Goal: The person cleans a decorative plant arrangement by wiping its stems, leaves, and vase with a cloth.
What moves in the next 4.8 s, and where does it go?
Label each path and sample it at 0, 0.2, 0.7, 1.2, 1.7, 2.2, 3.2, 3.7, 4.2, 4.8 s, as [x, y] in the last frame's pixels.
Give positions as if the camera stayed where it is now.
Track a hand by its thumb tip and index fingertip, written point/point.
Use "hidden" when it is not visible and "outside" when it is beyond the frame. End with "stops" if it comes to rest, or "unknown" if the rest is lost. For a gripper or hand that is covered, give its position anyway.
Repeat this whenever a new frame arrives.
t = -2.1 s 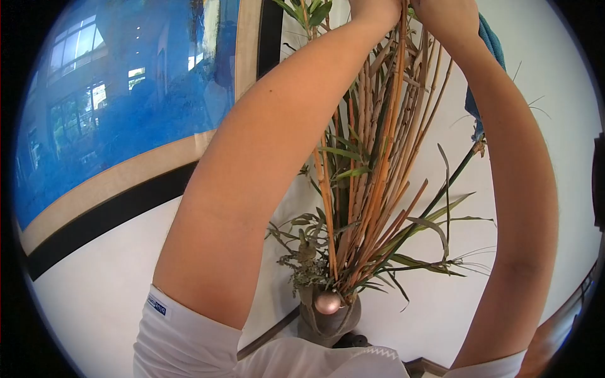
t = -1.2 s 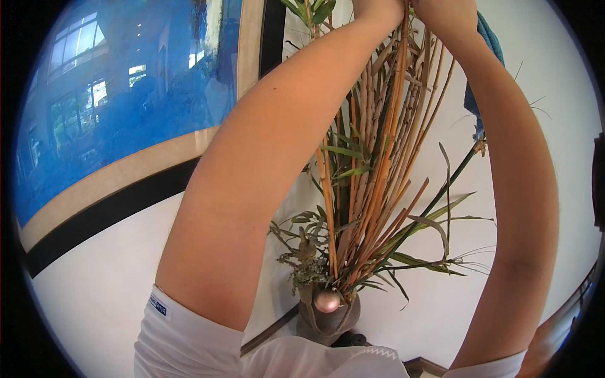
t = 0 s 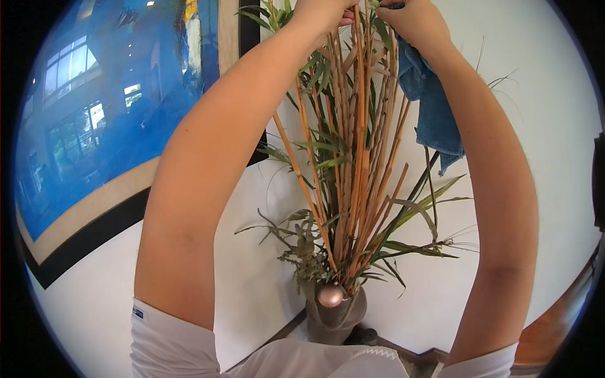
blue cleaning cloth: [430, 109] [429, 115] [436, 168] [426, 197] [421, 201] [420, 200] [424, 193] [415, 186] [417, 185] [427, 173]
green bamboo leaf sprig: [381, 28] [372, 41] [378, 118] [376, 146] [377, 147] [379, 144] [382, 130] [374, 140] [379, 140] [387, 148]
left hand: outside/[357, 5] [358, 1]/[361, 13] [371, 96]/[364, 97] [367, 124]/[363, 126] [364, 122]/[361, 123] [367, 122]/[364, 123] [364, 121]/[353, 106] [350, 122]/[338, 109] [338, 107]/[340, 104] [372, 174]/[379, 154]
right hand: [384, 12]/[389, 11] [380, 22]/[385, 23] [379, 105]/[380, 98] [379, 132]/[379, 124] [375, 133]/[376, 125] [374, 132]/[377, 122] [384, 117]/[389, 107] [370, 144]/[367, 135] [370, 127]/[369, 118] [412, 78]/[416, 92]

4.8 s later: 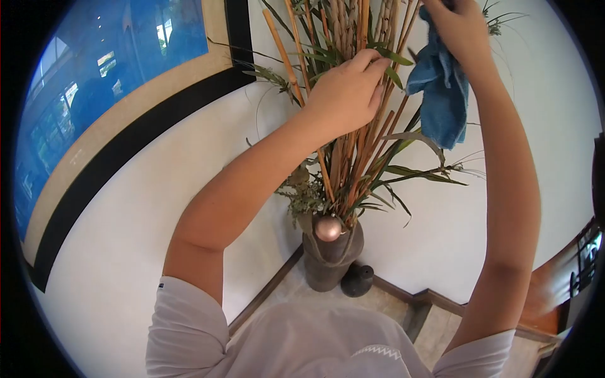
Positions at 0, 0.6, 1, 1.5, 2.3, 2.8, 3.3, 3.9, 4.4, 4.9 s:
blue cleaning cloth: [441, 87] [460, 139] [407, 159] [549, 74] outside outside outside [404, 40] outside outside
left hand: [379, 84]/[386, 63] [443, 152]/[442, 120] [398, 155]/[392, 141] outside outside outside [464, 0]/outside outside outside outside
right hand: outside/[428, 5] [523, 96]/[521, 79] [389, 175]/[415, 124] unknown

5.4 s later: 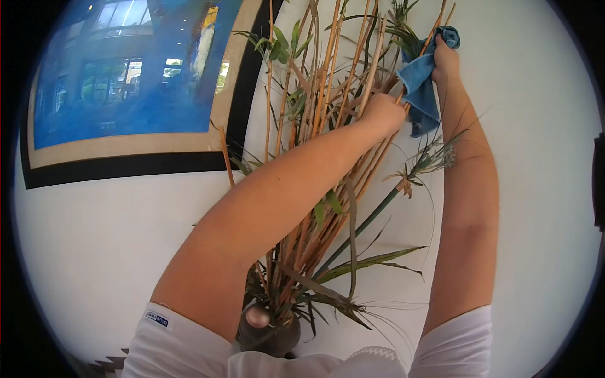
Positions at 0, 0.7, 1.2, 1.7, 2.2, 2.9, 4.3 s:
blue cleaning cloth: [421, 85] [403, 91] [400, 114] [403, 106] [365, 188] [423, 150] [415, 105]
left hand: [398, 110]/[397, 115] [391, 107]/[392, 110] [394, 118]/[375, 113] [404, 109]/[385, 109] [406, 103]/[393, 103] [407, 52]/[397, 65] [388, 18]/[410, 41]
right hand: [439, 32]/[432, 36] [407, 81]/[404, 85] [389, 115]/[390, 118] [401, 102]/[397, 106] [367, 159]/[370, 150] [439, 131]/[443, 126] [412, 59]/[413, 48]

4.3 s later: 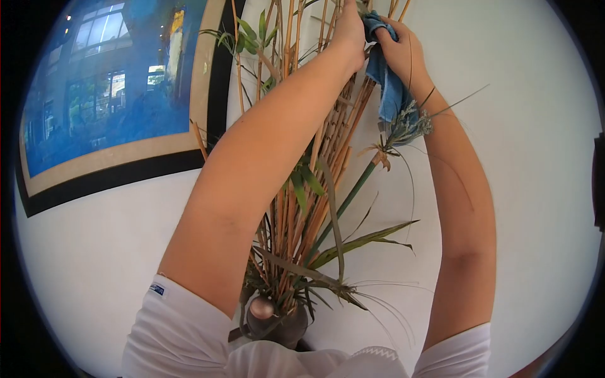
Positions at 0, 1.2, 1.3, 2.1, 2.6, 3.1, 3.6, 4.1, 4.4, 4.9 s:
blue cleaning cloth: [388, 76] [395, 79] [397, 81] [370, 98] [412, 80] [385, 73] [384, 82] [388, 73] [387, 76] [374, 93]
left hand: outside/[374, 12] [354, 7]/[370, 21] [360, 4]/[374, 18] [342, 17]/[366, 32] [364, 34]/[372, 37] [367, 36]/[372, 20] [374, 43]/[385, 38] [356, 46]/[366, 39] [362, 44]/[373, 36] [353, 32]/[363, 32]
right hand: [378, 29]/[379, 18] [421, 37]/[413, 27] [424, 37]/[415, 28] [368, 54]/[361, 52] [443, 31]/[431, 25] [373, 14]/[370, 12] [376, 31]/[371, 19] [408, 28]/[404, 18] [408, 30]/[405, 22] [379, 49]/[373, 41]

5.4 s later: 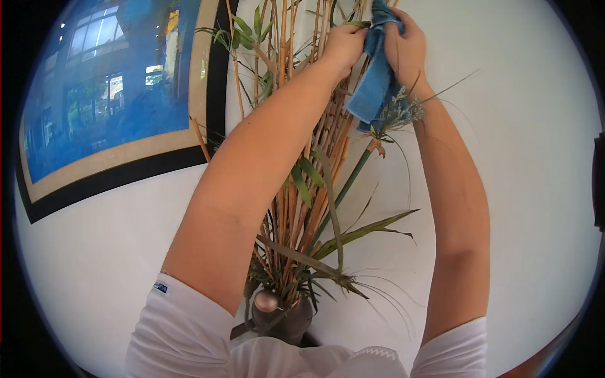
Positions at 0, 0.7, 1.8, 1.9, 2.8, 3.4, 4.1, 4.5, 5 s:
blue cleaning cloth: [376, 74] [414, 133] [370, 338] [364, 344] [266, 350] [234, 347] [249, 262] [238, 204] [261, 174]
left hand: [365, 31]/[370, 32] [335, 45]/[325, 52] [296, 330]/[297, 330] [288, 334]/[293, 333] [260, 353]/[267, 332] [240, 326]/[240, 324] [194, 216]/[212, 204] [192, 172]/[220, 169] [189, 48]/[207, 54]
right hand: [392, 22]/[389, 11] [455, 107]/[455, 93] [402, 326]/[395, 319] [398, 335]/[393, 329] [286, 342]/[279, 344] [244, 346]/[245, 341] [237, 269]/[249, 249] [239, 209]/[238, 196] [237, 171]/[258, 156]

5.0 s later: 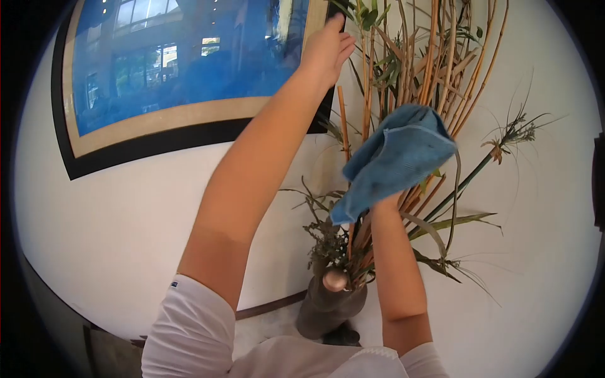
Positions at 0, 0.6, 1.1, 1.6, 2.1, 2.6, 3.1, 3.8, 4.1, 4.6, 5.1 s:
blue cleaning cloth: [397, 156] [388, 64] [379, 65] [381, 64] [369, 65] [375, 76] [376, 68] [383, 68] [385, 64] [385, 57] [390, 58]
left hand: [336, 13]/[339, 25] outside/[349, 14] [338, 26]/[361, 29] [350, 28]/[365, 27] [361, 31]/[368, 29] [357, 26]/[363, 30] [364, 30]/[371, 28] [368, 28]/[374, 25] [371, 29]/[375, 26] [372, 29]/[374, 25] [362, 29]/[364, 32]
right hand: [376, 149]/[392, 138] [400, 29]/[412, 20] [386, 32]/[387, 15] [389, 32]/[393, 15] [366, 35]/[380, 13] [364, 54]/[378, 42] [373, 26]/[380, 25] [386, 23]/[388, 22] [388, 25]/[392, 21] [389, 22]/[394, 15] [401, 14]/[406, 9]

